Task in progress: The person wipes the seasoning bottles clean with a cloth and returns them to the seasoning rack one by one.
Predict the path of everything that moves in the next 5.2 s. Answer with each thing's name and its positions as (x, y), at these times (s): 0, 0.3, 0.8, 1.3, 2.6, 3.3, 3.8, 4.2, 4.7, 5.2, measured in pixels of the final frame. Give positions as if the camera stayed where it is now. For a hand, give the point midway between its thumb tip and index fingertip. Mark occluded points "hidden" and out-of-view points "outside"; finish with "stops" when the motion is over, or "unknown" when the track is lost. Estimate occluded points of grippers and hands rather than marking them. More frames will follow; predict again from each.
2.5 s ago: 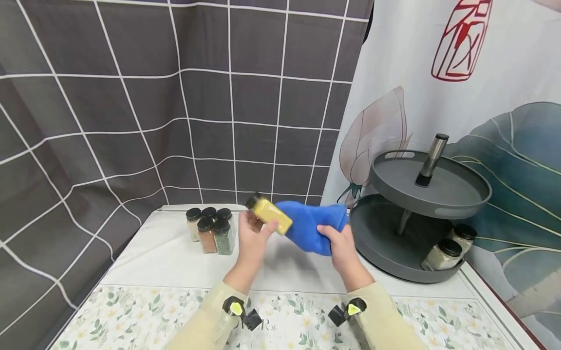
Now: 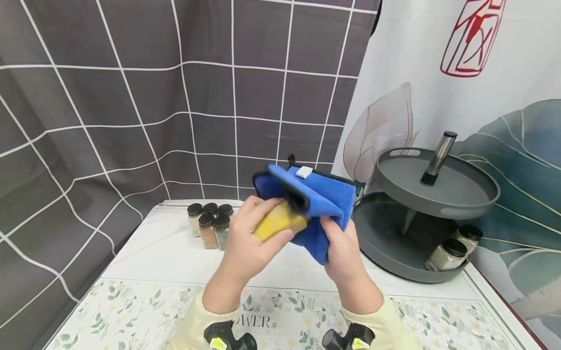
yellow seasoning bottle with black cap: (279, 221) (265, 236) (267, 228) (286, 227) (286, 209) (381, 224) (410, 248) (409, 249) (434, 255) (438, 259)
blue cloth: (303, 207) (296, 208) (299, 205) (311, 202) (295, 245) stops
left hand: (293, 219) (296, 227) (294, 220) (300, 220) (290, 210) (245, 205) (219, 207) (217, 207) (208, 207) (212, 217)

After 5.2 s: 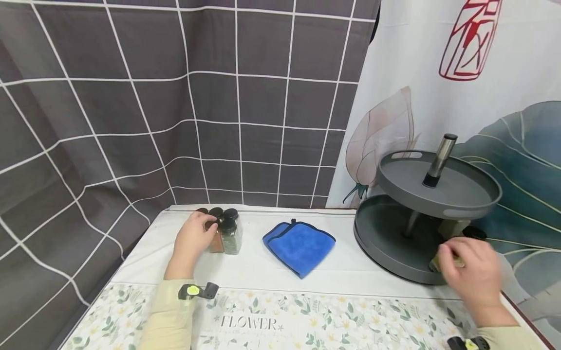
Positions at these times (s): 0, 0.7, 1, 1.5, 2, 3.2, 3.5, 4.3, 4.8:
blue cloth: (299, 246) (299, 240) (307, 247) (321, 254) (328, 229) (313, 232) stops
orange-brown seasoning bottle with black cap: (215, 239) (216, 247) (236, 262) (285, 248) (288, 246) (294, 246) stops
left hand: (218, 222) (215, 231) (240, 247) (291, 238) (293, 247) (297, 251) stops
right hand: (447, 247) (296, 257) (316, 263) (328, 268) (342, 229) (322, 242) stops

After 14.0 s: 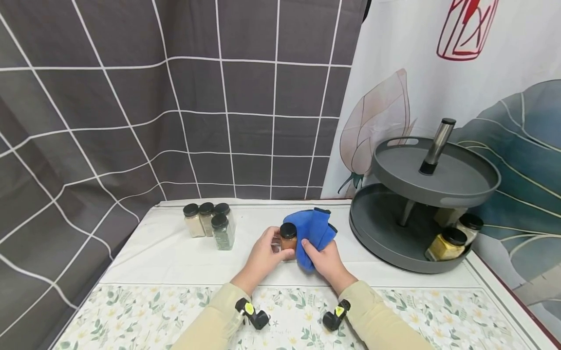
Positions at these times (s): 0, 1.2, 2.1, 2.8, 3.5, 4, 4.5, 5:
blue cloth: (314, 232) (313, 229) (313, 226) (315, 198) (315, 208) (316, 213) (311, 205) (306, 213)
orange-brown seasoning bottle with black cap: (288, 240) (288, 242) (290, 243) (265, 193) (264, 197) (264, 196) (262, 216) (268, 226)
left hand: (293, 241) (293, 245) (294, 241) (266, 189) (267, 196) (266, 193) (277, 218) (290, 224)
right hand: (309, 236) (310, 235) (312, 233) (313, 201) (315, 206) (322, 205) (314, 216) (315, 213)

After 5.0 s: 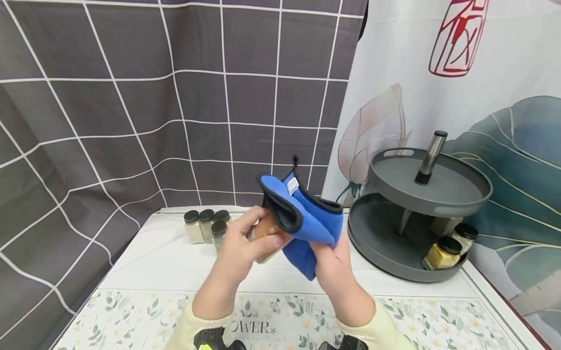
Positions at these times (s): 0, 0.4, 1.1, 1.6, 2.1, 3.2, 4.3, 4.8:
blue cloth: (303, 218) (296, 217) (299, 229) (307, 242) (279, 263) stops
orange-brown seasoning bottle with black cap: (267, 231) (276, 244) (280, 228) (281, 216) (277, 224) (402, 246) (412, 252) (425, 255)
left hand: (288, 230) (292, 234) (291, 228) (289, 219) (284, 222) (217, 237) (224, 245) (223, 244)
right hand: (312, 219) (305, 217) (310, 210) (286, 243) (285, 221) (402, 236) (412, 249) (427, 249)

